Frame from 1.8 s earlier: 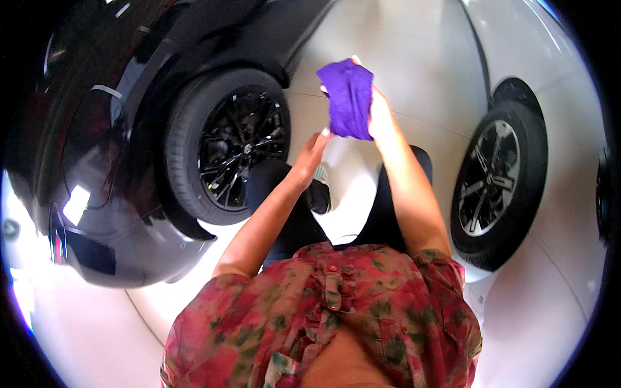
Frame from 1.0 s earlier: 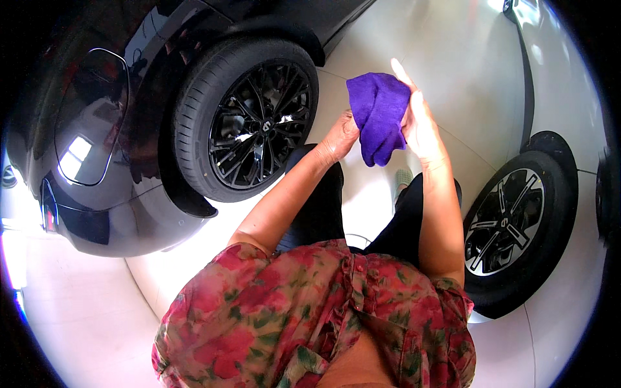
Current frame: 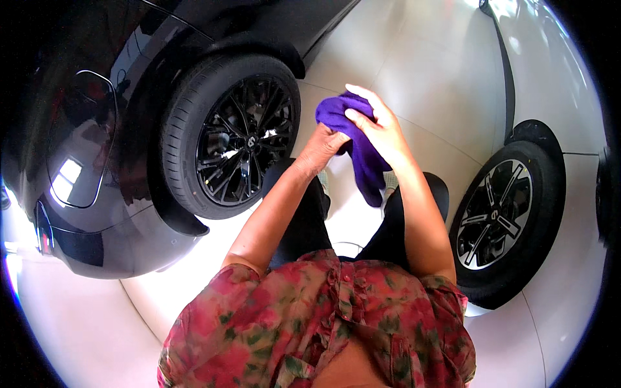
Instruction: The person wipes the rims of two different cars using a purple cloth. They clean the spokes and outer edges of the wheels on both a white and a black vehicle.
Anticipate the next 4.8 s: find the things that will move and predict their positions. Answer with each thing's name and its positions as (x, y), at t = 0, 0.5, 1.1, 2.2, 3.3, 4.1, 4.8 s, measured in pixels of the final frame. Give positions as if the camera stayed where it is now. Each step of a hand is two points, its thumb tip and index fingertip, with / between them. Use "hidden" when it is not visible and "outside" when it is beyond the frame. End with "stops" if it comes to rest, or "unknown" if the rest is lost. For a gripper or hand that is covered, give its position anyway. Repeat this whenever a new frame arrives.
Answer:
purple cloth: (357, 138) (370, 126) (368, 106) (305, 142) (362, 165) (344, 163) (364, 171)
left hand: (357, 131)/(357, 118) (332, 117)/(328, 115) (318, 51)/(312, 53) (337, 145)/(336, 130) (302, 164)/(311, 152) (289, 133)/(300, 132) (381, 137)/(379, 128)
right hand: (348, 113)/(350, 88) (434, 86)/(425, 88) (460, 97)/(427, 88) (370, 131)/(358, 135) (434, 126)/(439, 107) (440, 132)/(444, 138) (420, 146)/(408, 146)

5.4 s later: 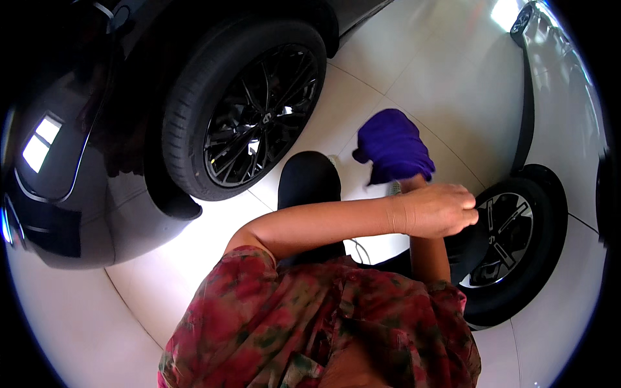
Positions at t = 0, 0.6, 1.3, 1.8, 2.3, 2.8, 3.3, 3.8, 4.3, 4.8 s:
purple cloth: (393, 145) (314, 70) (314, 63) (292, 128) (311, 79) (315, 104) (287, 102) (316, 90) (296, 111) (297, 106)
left hand: (459, 225)/(457, 219) (404, 196)/(424, 180) (395, 189)/(411, 168) (395, 203)/(410, 184) (385, 182)/(401, 165) (387, 184)/(402, 168) (394, 189)/(406, 180) (383, 180)/(399, 168) (383, 187)/(404, 176) (388, 185)/(405, 167)
right hand: (383, 149)/(376, 144) (294, 66)/(298, 64) (307, 65)/(317, 56) (297, 115)/(297, 108) (292, 77)/(298, 65) (308, 95)/(305, 86) (278, 91)/(282, 91) (321, 79)/(310, 77) (290, 98)/(281, 98) (286, 108)/(287, 97)

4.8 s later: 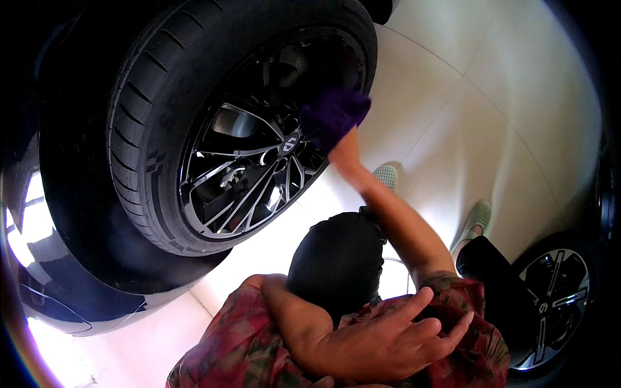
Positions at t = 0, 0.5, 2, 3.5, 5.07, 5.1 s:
purple cloth: (333, 116) (290, 81) (269, 143) (313, 117) (331, 132) (333, 128)
left hand: (432, 345)/(469, 322) (415, 352)/(454, 330) (423, 349)/(453, 323) (415, 343)/(444, 319) (420, 346)/(452, 321) (420, 345)/(451, 320)
right hand: (316, 121)/(315, 104) (250, 101)/(257, 83) (244, 156)/(238, 122) (315, 119)/(304, 94) (301, 127)/(289, 102) (301, 125)/(289, 101)

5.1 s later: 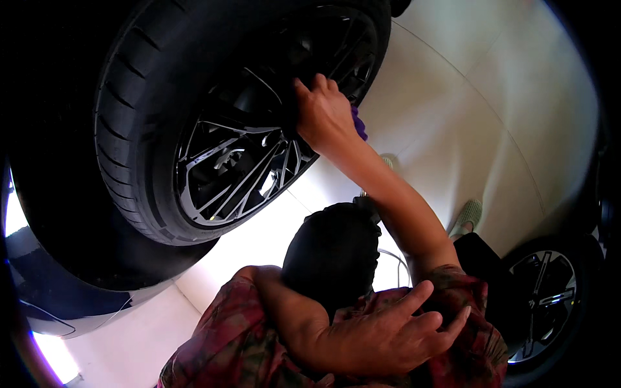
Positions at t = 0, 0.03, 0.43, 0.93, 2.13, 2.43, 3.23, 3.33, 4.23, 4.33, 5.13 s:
purple cloth: (340, 116) (342, 113) (333, 153) (318, 100) (360, 69) (319, 133) (316, 119) (302, 158) (297, 147) (310, 144) (306, 139)
left hand: (438, 337)/(468, 311) (437, 336)/(467, 310) (439, 330)/(471, 306) (437, 330)/(468, 308) (429, 332)/(460, 314) (430, 337)/(456, 321) (431, 327)/(459, 319) (432, 326)/(461, 320) unknown
right hand: (308, 108)/(298, 82) (308, 106)/(298, 80) (339, 124)/(325, 112) (289, 114)/(301, 83) (377, 53)/(381, 52) (325, 98)/(325, 89) (322, 97)/(328, 92) (300, 121)/(303, 113) (303, 119)/(308, 106) (326, 112)/(326, 104) (301, 115)/(302, 108)

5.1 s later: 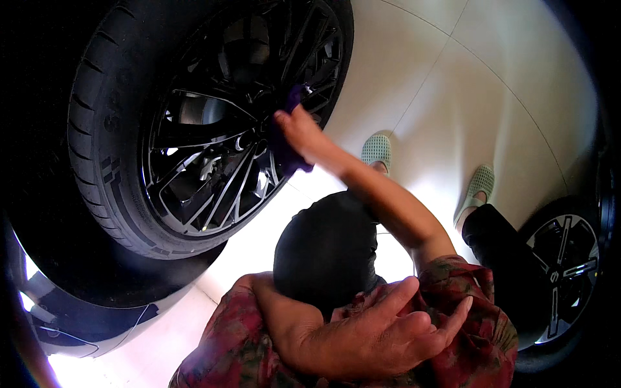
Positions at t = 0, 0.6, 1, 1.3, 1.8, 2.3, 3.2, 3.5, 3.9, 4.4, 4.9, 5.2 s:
purple cloth: (288, 134) (324, 115) (309, 142) (346, 101) (273, 109) (279, 141) (241, 134) (273, 122) (274, 164) (276, 162) (264, 155) (300, 139)
left hand: (432, 324)/(460, 303) (427, 305)/(459, 287) (417, 315)/(447, 296) (421, 299)/(454, 294) (420, 321)/(448, 291) (418, 331)/(452, 306) (445, 348)/(464, 331) (447, 343)/(459, 328) (449, 334)/(450, 325) (433, 330)/(433, 320) (426, 337)/(434, 320) (434, 329)/(450, 307)
right hand: (277, 111)/(280, 103) (326, 87)/(319, 97) (300, 110)/(297, 120) (345, 82)/(338, 86) (263, 111)/(276, 99) (278, 157)/(282, 135) (251, 150)/(234, 123) (262, 136)/(248, 115) (272, 182)/(256, 174) (278, 170)/(246, 168) (267, 166)/(241, 157) (294, 140)/(287, 124)

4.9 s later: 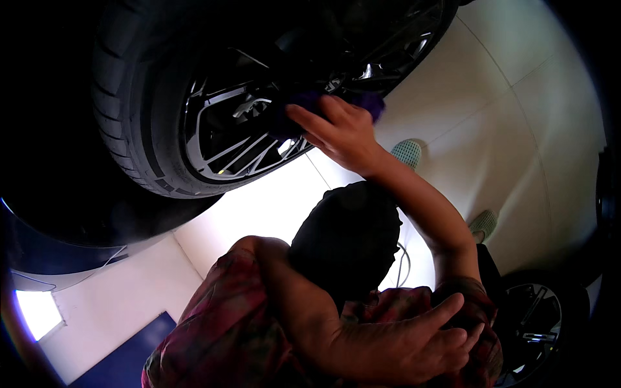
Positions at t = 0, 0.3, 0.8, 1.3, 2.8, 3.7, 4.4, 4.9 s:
purple cloth: (320, 112) (354, 112) (310, 167) (319, 154) (326, 150) (369, 125) (370, 110) (368, 128)
left hand: (445, 349)/(453, 335) (447, 343)/(466, 327) (449, 328)/(478, 310) (440, 334)/(467, 316) (448, 332)/(472, 315) (447, 319)/(470, 302) (453, 311)/(486, 305) (445, 350)/(465, 337)
right hand: (315, 124)/(299, 104) (346, 110)/(348, 92) (301, 159)/(304, 161) (318, 122)/(309, 131) (320, 138)/(316, 132) (347, 118)/(345, 105) (373, 95)/(377, 81) (375, 105)/(369, 88)

